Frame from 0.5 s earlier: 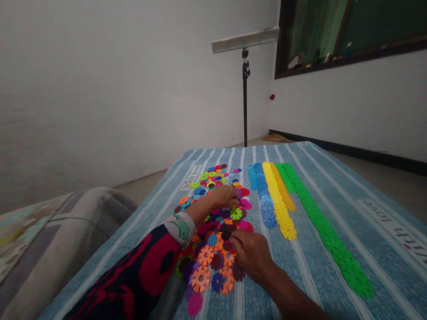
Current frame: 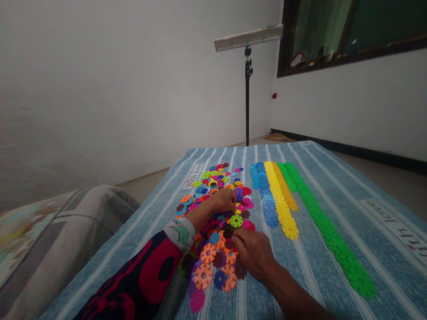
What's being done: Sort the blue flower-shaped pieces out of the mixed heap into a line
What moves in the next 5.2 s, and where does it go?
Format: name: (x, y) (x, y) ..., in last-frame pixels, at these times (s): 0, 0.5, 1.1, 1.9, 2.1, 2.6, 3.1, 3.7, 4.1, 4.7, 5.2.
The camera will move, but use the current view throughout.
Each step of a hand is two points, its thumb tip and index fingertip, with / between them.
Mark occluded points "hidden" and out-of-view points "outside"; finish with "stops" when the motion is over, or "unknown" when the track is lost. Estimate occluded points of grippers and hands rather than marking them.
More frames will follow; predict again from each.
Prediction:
yellow flower-shaped piece: (238, 211) (237, 207) (288, 227) (291, 235) stops
amber flower-shaped piece: hidden hidden hidden hidden hidden (231, 187) (243, 188) (263, 188) (295, 203) (293, 208) (293, 208)
left hand: (233, 209)/(233, 209) (234, 208)/(231, 205) (284, 221)/(283, 223) (259, 211)/(260, 212) (231, 195)/(233, 195) (226, 191)/(229, 191) unknown

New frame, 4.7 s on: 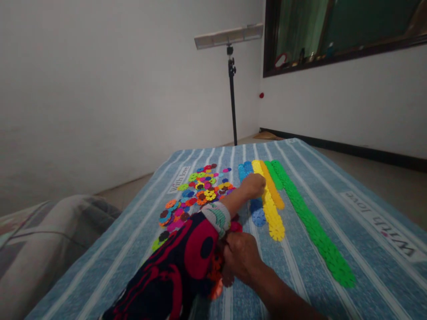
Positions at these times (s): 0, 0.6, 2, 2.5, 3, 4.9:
left hand: (259, 189)/(263, 190) (226, 187)/(227, 187) (280, 200)/(285, 201) (216, 182)/(221, 181) (222, 189)/(220, 190) (279, 202)/(280, 203)

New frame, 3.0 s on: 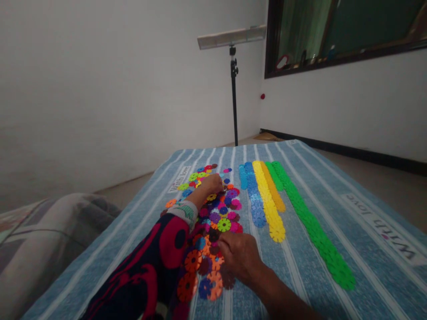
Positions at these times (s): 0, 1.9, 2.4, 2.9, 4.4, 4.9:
left hand: (223, 189)/(221, 190) (280, 203)/(281, 204) (274, 195)/(276, 196) (220, 181)/(221, 180) unknown

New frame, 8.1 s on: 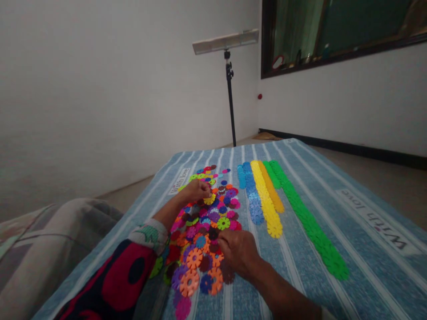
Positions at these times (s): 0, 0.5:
yellow flower-shaped piece: (209, 198) (277, 228)
left hand: (212, 196)/(208, 198) (279, 224)/(278, 226)

